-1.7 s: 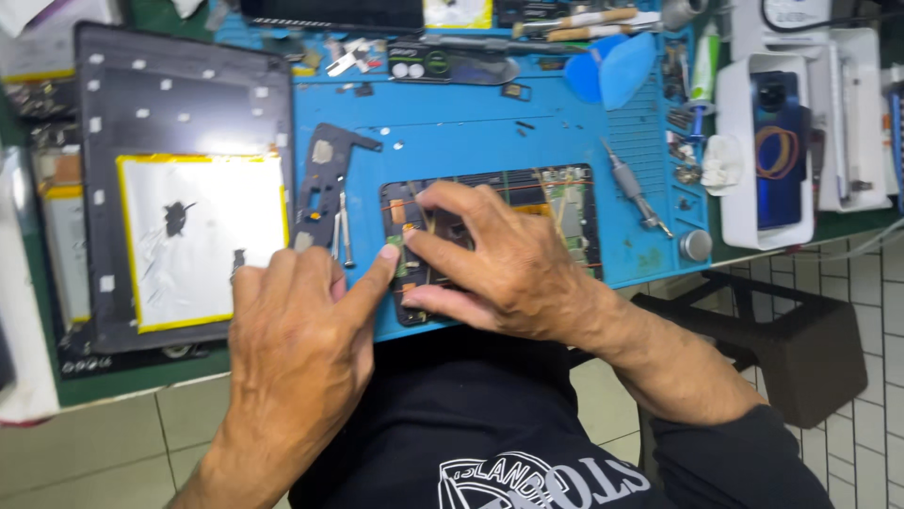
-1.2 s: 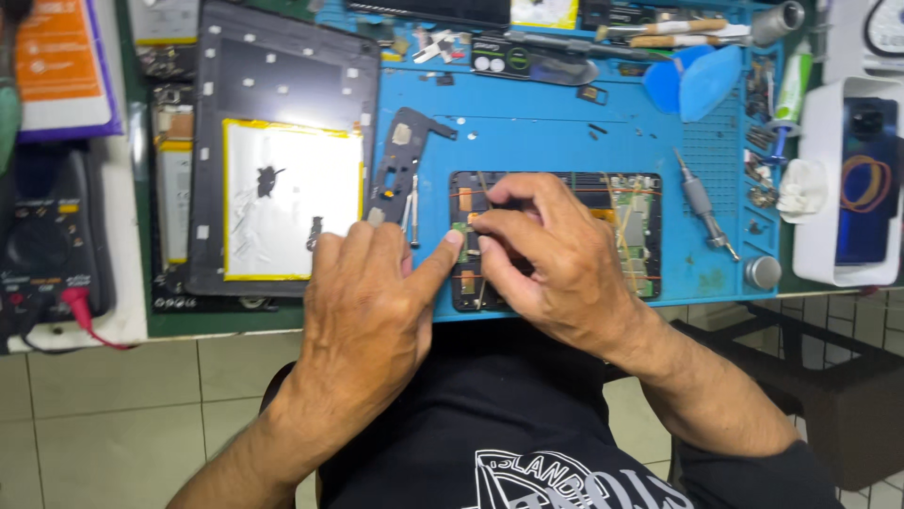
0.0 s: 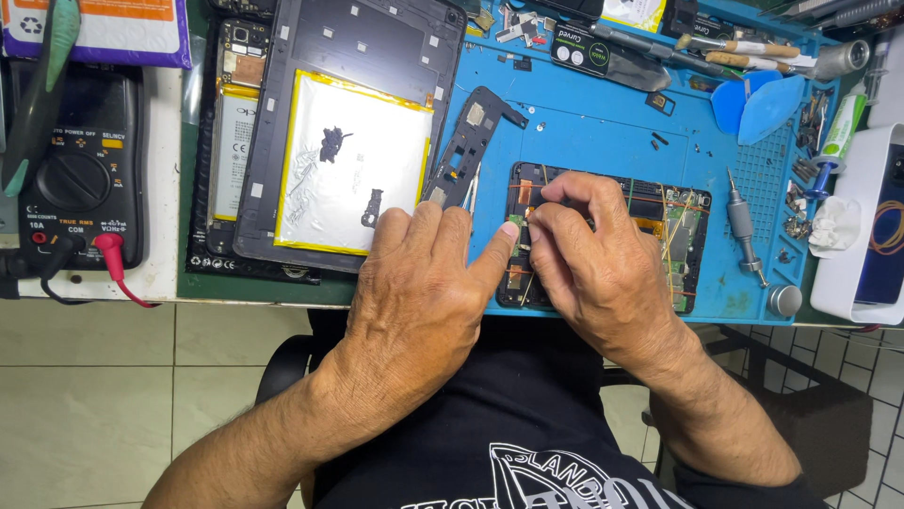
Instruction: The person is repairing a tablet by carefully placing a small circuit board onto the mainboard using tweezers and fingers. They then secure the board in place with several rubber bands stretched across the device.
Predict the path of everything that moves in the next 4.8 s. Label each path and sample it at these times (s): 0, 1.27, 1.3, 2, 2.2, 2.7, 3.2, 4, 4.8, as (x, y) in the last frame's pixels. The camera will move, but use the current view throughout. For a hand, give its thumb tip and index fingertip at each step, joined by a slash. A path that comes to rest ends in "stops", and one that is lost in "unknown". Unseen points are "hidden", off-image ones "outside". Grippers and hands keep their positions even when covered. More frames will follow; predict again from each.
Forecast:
curved metal tweezers: (468, 194) (468, 194) (468, 194) (468, 194) (468, 194) (468, 194) (468, 194) (385, 291) (453, 326)
thin silver screwdriver: (475, 192) (475, 192) (475, 192) (475, 192) (475, 192) (475, 192) (475, 192) (489, 161) (619, 213)
left hand: (474, 263)/(508, 225) (497, 256)/(513, 224) (495, 256)/(514, 225) (480, 238)/(515, 223) (477, 236)/(516, 223) (467, 220)/(502, 200) (434, 278)/(457, 291) (408, 343)/(406, 316) (489, 328)/(474, 310)
right hand: (540, 227)/(540, 215) (550, 250)/(539, 220) (551, 250)/(539, 220) (546, 256)/(540, 240) (546, 259)/(537, 248) (546, 261)/(541, 246) (565, 251)/(555, 240) (474, 176)/(517, 188) (613, 230)/(622, 218)

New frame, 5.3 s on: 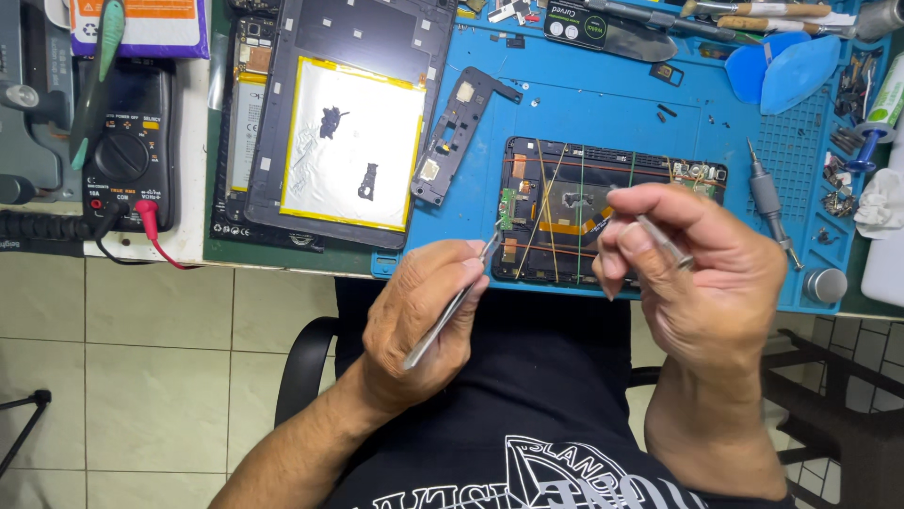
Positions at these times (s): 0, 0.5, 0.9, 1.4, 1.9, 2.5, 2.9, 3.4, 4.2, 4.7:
curved metal tweezers: (455, 301) (475, 284) (487, 325) (494, 307) (494, 292) (496, 285) stops
thin silver screwdriver: (653, 233) (616, 248) (572, 266) (572, 257) (647, 223) (631, 213) (621, 212) (589, 213) (580, 215) (578, 214)
left hand: (483, 281)/(475, 266) (508, 290)/(498, 268) (521, 347)/(501, 289) (489, 313)/(484, 315) (495, 300)/(491, 314) (497, 291)/(489, 311) (498, 290)/(490, 311) (496, 292)/(489, 322) stops
right hand: (623, 231)/(621, 195) (598, 253)/(580, 252) (565, 286)/(550, 285) (569, 265)/(550, 260) (661, 214)/(634, 208) (646, 205)/(623, 199) (619, 209)/(611, 199) (577, 209)/(579, 201) (569, 212)/(570, 206) (568, 210)/(569, 204)

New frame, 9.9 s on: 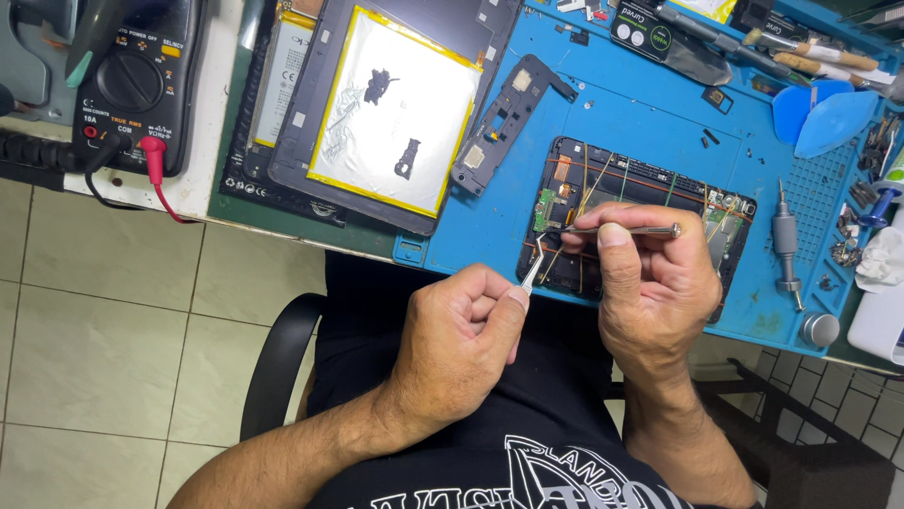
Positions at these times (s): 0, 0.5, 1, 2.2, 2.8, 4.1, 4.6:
curved metal tweezers: (525, 286) (512, 284) (495, 266) (500, 261) (498, 261) (497, 261) (511, 226)
thin silver screwdriver: (619, 230) (625, 232) (623, 234) (623, 235) (628, 236) (629, 237) (716, 239)
left hand: (523, 290)/(515, 321) (506, 298)/(499, 320) (463, 284)/(487, 264) (471, 286)/(495, 258) (468, 285)/(493, 258) (461, 289)/(496, 257) (512, 243)/(527, 204)
right hand: (617, 224)/(618, 222) (623, 227)/(623, 223) (620, 229)/(618, 221) (611, 232)/(615, 224) (619, 229)/(616, 223) (620, 233)/(616, 224) (728, 236)/(719, 230)

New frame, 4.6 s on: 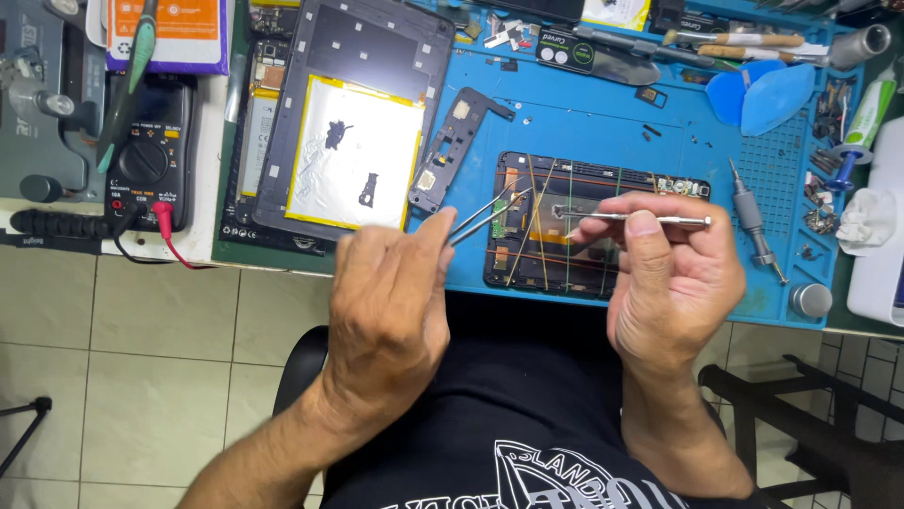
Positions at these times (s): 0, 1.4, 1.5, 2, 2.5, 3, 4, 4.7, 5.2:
curved metal tweezers: (458, 233) (584, 83) stops
thin silver screwdriver: (636, 218) (682, 293) (651, 314) (682, 322) (819, 266) (794, 264) (868, 250) (774, 197) (759, 190)
left hand: (445, 245)/(449, 209) (620, 292)/(602, 305) (585, 313)/(570, 330) (512, 342)/(509, 354) (521, 338)/(497, 310) (524, 290)/(508, 223) (556, 301)/(527, 231) (530, 288)/(457, 232) (521, 309)/(494, 236)
right hand: (641, 213)/(640, 210) (693, 294)/(692, 283) (661, 318)/(664, 309) (690, 327)/(704, 314) (846, 279)/(841, 275) (819, 272)/(812, 269) (872, 257)/(892, 267) (791, 217)/(792, 201) (725, 217)/(728, 215)

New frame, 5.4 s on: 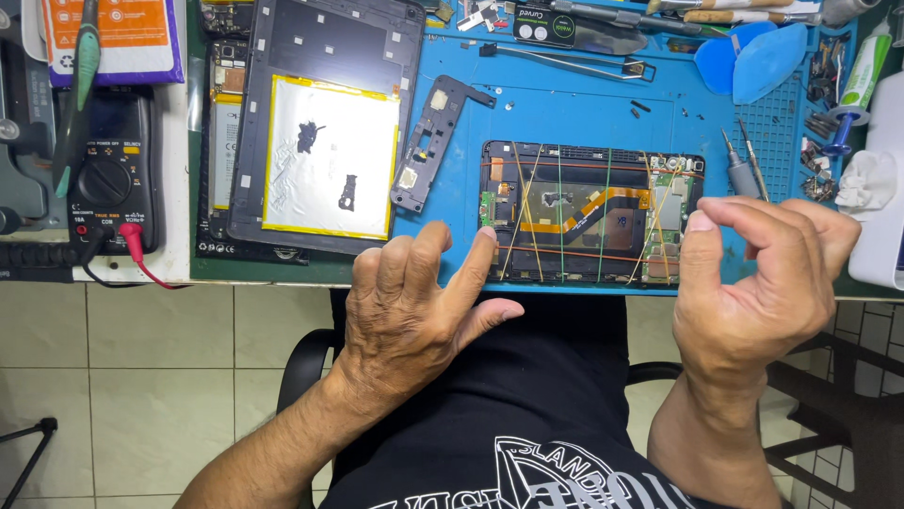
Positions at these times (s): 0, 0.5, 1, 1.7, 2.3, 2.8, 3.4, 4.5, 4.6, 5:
left hand: (523, 312)/(485, 234) (522, 312)/(485, 228) (519, 297)/(484, 189) (514, 299)/(480, 197) (519, 304)/(482, 199) (517, 322)/(486, 207) (521, 311)/(491, 212) (504, 309)/(491, 225) (506, 311)/(489, 227) (519, 310)/(490, 220)
right hand: (711, 208)/(709, 209) (526, 256)/(517, 238) (514, 253)/(505, 223) (507, 258)/(502, 227) (506, 264)/(506, 232) (509, 267)/(508, 244) (493, 309)/(513, 252) (491, 314)/(512, 267) (491, 315)/(511, 265) (490, 310)/(510, 256)

